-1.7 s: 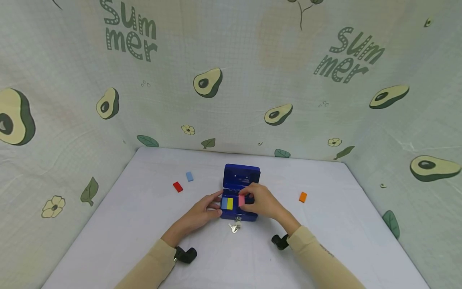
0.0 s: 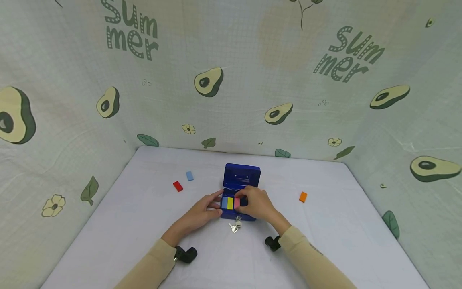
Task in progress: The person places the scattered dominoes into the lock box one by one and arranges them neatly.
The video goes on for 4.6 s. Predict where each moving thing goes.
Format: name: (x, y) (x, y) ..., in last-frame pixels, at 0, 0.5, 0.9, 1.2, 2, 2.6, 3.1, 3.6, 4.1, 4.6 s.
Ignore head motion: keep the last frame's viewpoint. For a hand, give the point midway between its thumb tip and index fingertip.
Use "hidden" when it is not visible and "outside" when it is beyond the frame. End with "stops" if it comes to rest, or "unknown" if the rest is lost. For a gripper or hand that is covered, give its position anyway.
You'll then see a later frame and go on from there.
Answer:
right hand: (237, 206) (236, 206) (236, 207) (236, 207) (235, 206) (240, 203) (253, 201) (277, 197) (294, 195) (300, 197)

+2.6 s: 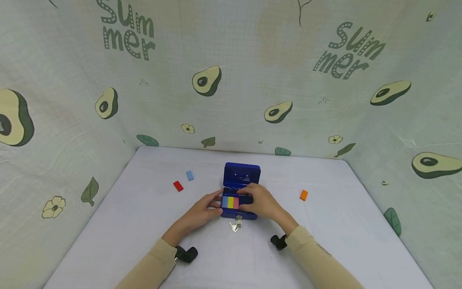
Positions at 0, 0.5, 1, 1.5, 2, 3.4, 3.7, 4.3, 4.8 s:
orange domino: (304, 195) (304, 195) (304, 195) (304, 195) (304, 195) (304, 196) (304, 196) (301, 195) (291, 193)
right hand: (240, 203) (253, 200) (277, 196) (295, 194) (301, 195) (306, 200) (307, 199) (304, 198) (293, 195)

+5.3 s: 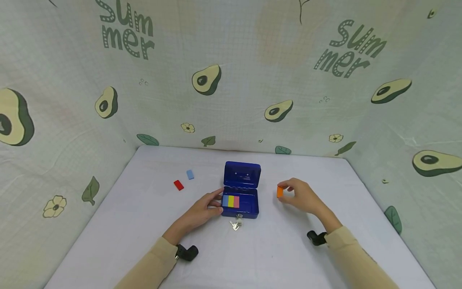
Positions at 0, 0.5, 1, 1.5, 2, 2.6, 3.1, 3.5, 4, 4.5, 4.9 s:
orange domino: (280, 192) (271, 193) (263, 194) (252, 196) (245, 197) (243, 199) (245, 197) (243, 197) stops
right hand: (282, 194) (273, 195) (264, 197) (252, 200) (245, 201) (243, 202) (245, 200) (243, 200) stops

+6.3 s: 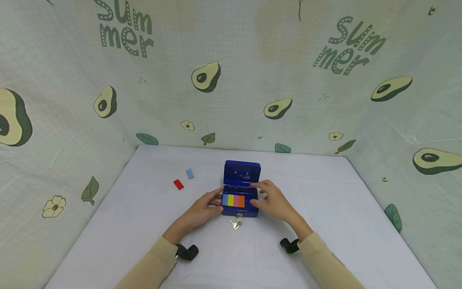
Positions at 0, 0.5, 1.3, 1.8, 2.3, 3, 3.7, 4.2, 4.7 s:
left hand: (225, 200) (225, 200) (225, 200) (224, 200) (224, 200) (208, 180) (192, 172) (189, 175) (189, 175)

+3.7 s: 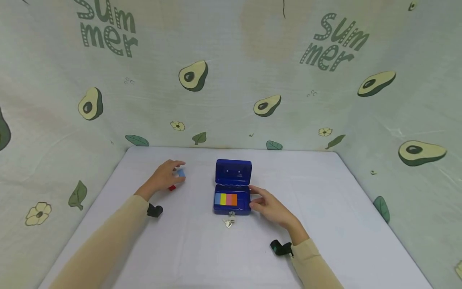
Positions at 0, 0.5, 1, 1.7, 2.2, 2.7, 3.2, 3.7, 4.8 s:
light blue domino: (181, 173) (181, 174) (182, 174) (185, 176) (193, 176) (204, 179) (218, 185) (228, 190) (237, 199)
left hand: (183, 172) (181, 175) (181, 175) (184, 177) (193, 177) (205, 181) (219, 188) (230, 193) (239, 201)

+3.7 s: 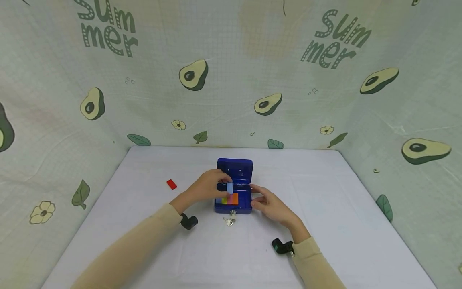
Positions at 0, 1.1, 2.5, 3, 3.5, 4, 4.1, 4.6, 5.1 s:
light blue domino: (230, 188) (238, 196) stops
left hand: (231, 191) (241, 199) (243, 201) (243, 202) (242, 202) (242, 201) (241, 201) (230, 192) (207, 183)

